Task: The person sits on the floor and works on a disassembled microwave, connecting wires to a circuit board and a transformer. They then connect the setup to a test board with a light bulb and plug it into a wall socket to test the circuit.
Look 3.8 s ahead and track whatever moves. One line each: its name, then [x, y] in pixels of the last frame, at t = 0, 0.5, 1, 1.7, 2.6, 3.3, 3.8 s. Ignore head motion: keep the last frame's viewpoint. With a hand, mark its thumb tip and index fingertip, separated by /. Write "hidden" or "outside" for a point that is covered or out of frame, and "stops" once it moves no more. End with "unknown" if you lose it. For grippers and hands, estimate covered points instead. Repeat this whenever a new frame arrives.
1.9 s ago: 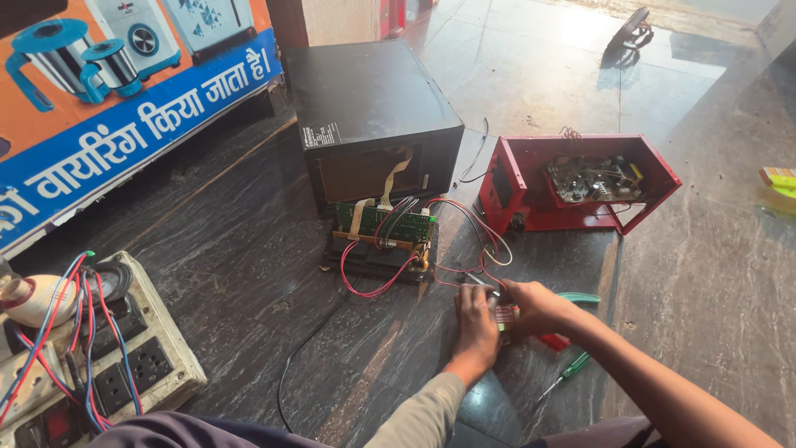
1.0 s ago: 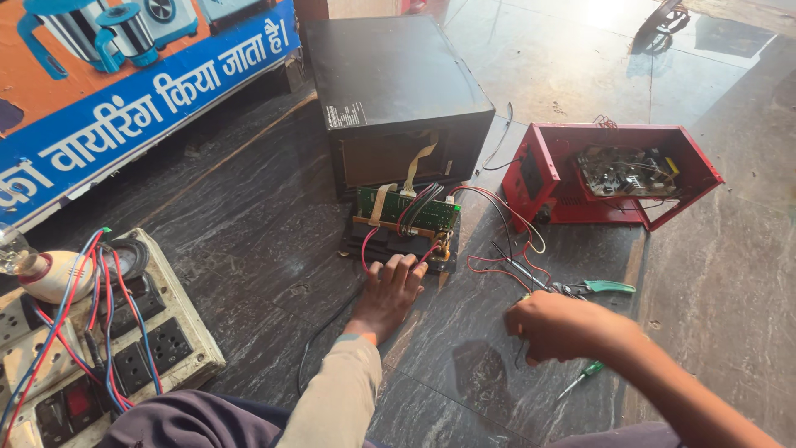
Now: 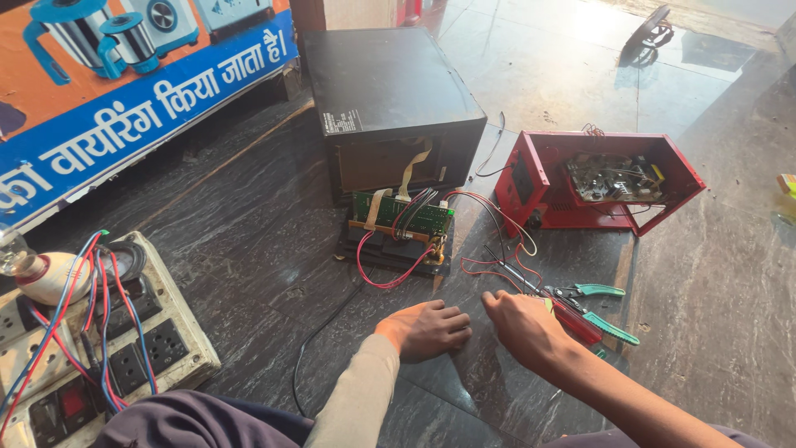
socket test board with light bulb: [94, 336] [94, 336] [94, 336] [94, 336] [149, 324] [251, 269] [277, 266]
left hand: [449, 344]/[459, 333] [332, 320]/[355, 297] [373, 330]/[377, 292] [367, 278]/[365, 281] [246, 256]/[222, 230] [278, 218]/[278, 208] [215, 239]/[193, 274]
right hand: [504, 322]/[498, 308] [423, 321]/[415, 299] [393, 300]/[390, 273] [419, 280]/[426, 267] [324, 287]/[332, 279] [304, 257]/[315, 262] [318, 262]/[334, 255]

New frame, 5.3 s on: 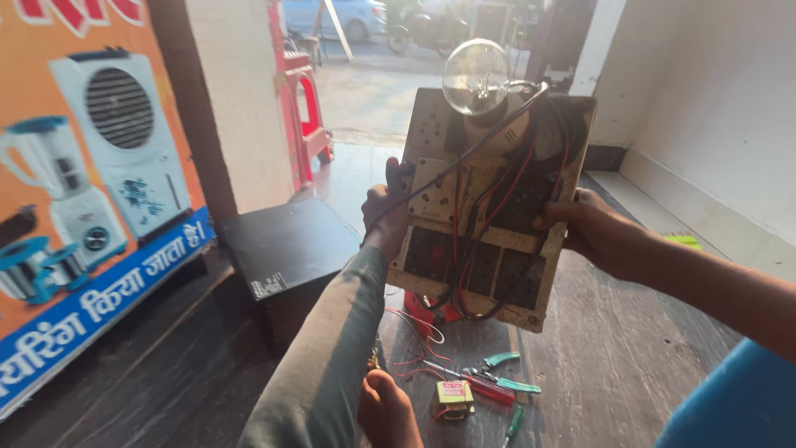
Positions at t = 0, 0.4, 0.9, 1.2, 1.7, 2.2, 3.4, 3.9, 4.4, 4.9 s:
socket test board with light bulb: [488, 205] [509, 224] [519, 276] [558, 365] [556, 427] [556, 446] [557, 398] [581, 347] [573, 332] [573, 332]
white plug with multicolored cord: hidden hidden [396, 201] [422, 237] [454, 282] [435, 288] [431, 324] [428, 302] [352, 201] [396, 158]
left hand: [392, 160]/[401, 200] [432, 184]/[442, 213] [490, 198]/[460, 180] [531, 261]/[513, 245] [566, 278]/[563, 263] [503, 253]/[516, 266] [487, 387]/[474, 389] [468, 287]/[489, 325] [427, 153]/[466, 181] [488, 188]/[508, 193]
right hand: [541, 220]/[528, 208] [565, 226]/[552, 225] [576, 290]/[561, 264] [617, 376]/[617, 358] [618, 421]/[610, 407] [604, 398]/[591, 422] outside [528, 360]/[532, 339] [513, 436]/[506, 420] [600, 261]/[591, 276]

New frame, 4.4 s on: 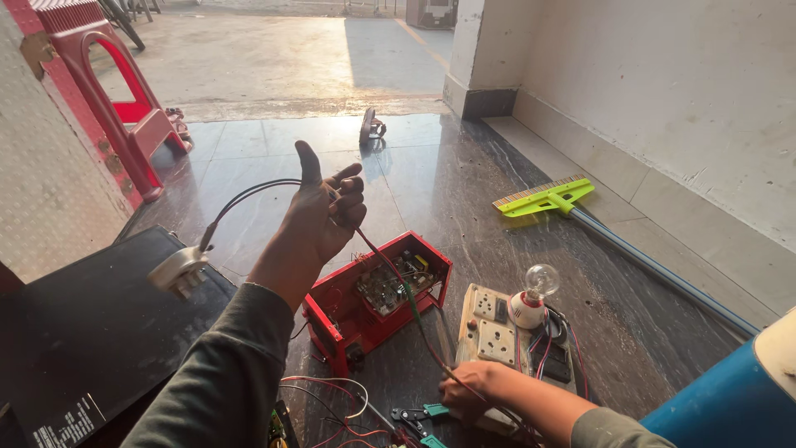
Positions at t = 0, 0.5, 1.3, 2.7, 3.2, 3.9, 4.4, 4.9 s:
socket test board with light bulb: [516, 351] [516, 351] [516, 351] [500, 344] [508, 272] [491, 330] [488, 338] [488, 338]
white plug with multicolored cord: [180, 270] [235, 194] [321, 73] hidden hidden [360, 321] stops
black and red test lead cable: [465, 345] [465, 345] [465, 345] [465, 345] [488, 362] [573, 346] [500, 248] [571, 315]
left hand: [301, 146]/[361, 171] [389, 175]/[413, 171] [448, 169]/[463, 168] [328, 210]/[339, 204] [412, 333]/[400, 342] [511, 392]/[518, 426] [470, 253]/[461, 247] outside
right hand: [459, 421]/[450, 405] [520, 240]/[513, 258] [506, 212]/[567, 158] [537, 343]/[548, 329] [559, 276]/[554, 271] [521, 324]/[517, 330] [573, 245]/[534, 275] [581, 282]/[592, 267]

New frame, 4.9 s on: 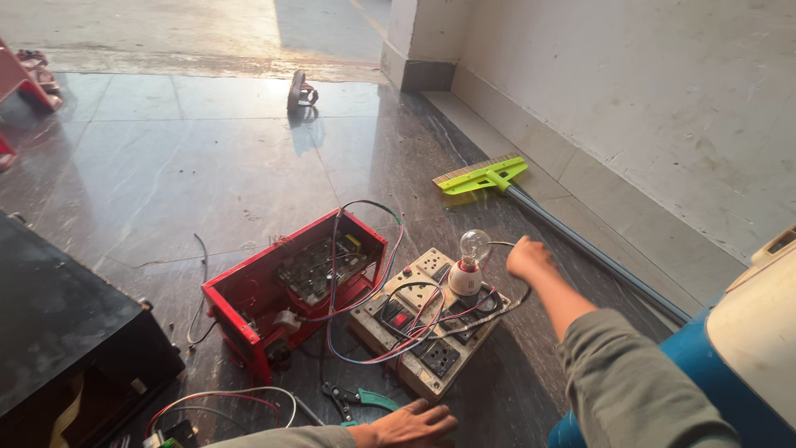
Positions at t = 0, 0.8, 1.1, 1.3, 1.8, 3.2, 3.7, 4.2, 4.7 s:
socket test board with light bulb: [429, 321] [412, 322] [422, 297] [422, 292] [427, 273] [419, 299] stops
white plug with multicolored cord: [286, 321] [286, 321] [286, 321] [286, 321] [286, 321] [286, 321] [295, 316] [303, 324] [372, 206]
black and red test lead cable: [516, 299] [464, 377] [464, 377] [464, 377] [391, 401] [576, 259] [597, 261] [515, 335] [452, 292]
left hand: [436, 446]/[448, 430] [443, 404]/[451, 386] [404, 372]/[430, 354] [409, 356]/[432, 324] [417, 322]/[432, 281] [407, 312]/[426, 335] [345, 282]/[330, 289] [334, 320]/[317, 337] [417, 230]/[401, 204]
right hand: [516, 259]/[526, 244] [481, 326]/[486, 304] [494, 319]/[501, 328] [487, 315]/[483, 326] [409, 366]/[398, 368] [498, 65]/[513, 47] [507, 197]/[530, 173] [454, 317]/[459, 303] [494, 182]/[464, 183]

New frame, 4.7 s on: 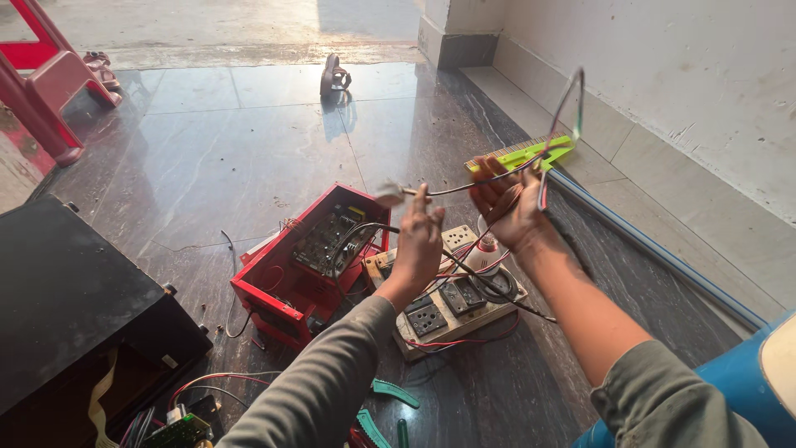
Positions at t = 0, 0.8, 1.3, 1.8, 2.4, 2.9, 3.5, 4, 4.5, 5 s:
socket test board with light bulb: [445, 292] [444, 295] [432, 282] [435, 261] [440, 248] [401, 235] [466, 254] [467, 282] [455, 288] [466, 286]
white plug with multicolored cord: [391, 194] hidden hidden hidden hidden [451, 421] stops
black and red test lead cable: [479, 284] [486, 303] [498, 329] [517, 327] [511, 337] [399, 340] [613, 234] [609, 270] [573, 267] [473, 262]
left hand: [443, 218]/[427, 191] [398, 308]/[386, 303] [373, 261]/[366, 263] [364, 240]/[355, 245] [384, 279]/[413, 241] [386, 234]/[372, 215] [450, 281]/[461, 239] [468, 333]/[484, 299] [431, 376]/[441, 360] [390, 261]/[380, 262]
right hand: [530, 165]/[497, 167] [502, 311]/[526, 309] [504, 358]/[514, 346] [508, 313]/[508, 298] [495, 305]/[489, 289] [439, 326]/[422, 323] [584, 201]/[623, 187] [580, 245]/[588, 259] [519, 285]/[506, 276] [492, 264]/[504, 241]

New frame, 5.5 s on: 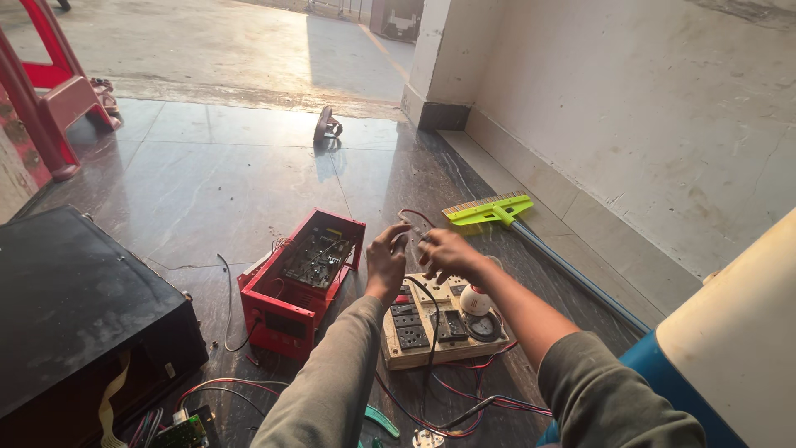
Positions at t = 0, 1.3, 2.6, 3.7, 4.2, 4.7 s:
white plug with multicolored cord: [428, 439] [428, 439] [590, 213] outside outside outside
black and red test lead cable: [432, 311] [455, 277] [530, 300] hidden hidden hidden
left hand: [408, 236]/[407, 226] [409, 250]/[409, 252] [453, 208]/[451, 192] outside outside outside
right hand: [422, 246]/[422, 244] outside/[472, 428] [581, 221]/[607, 205] outside outside outside

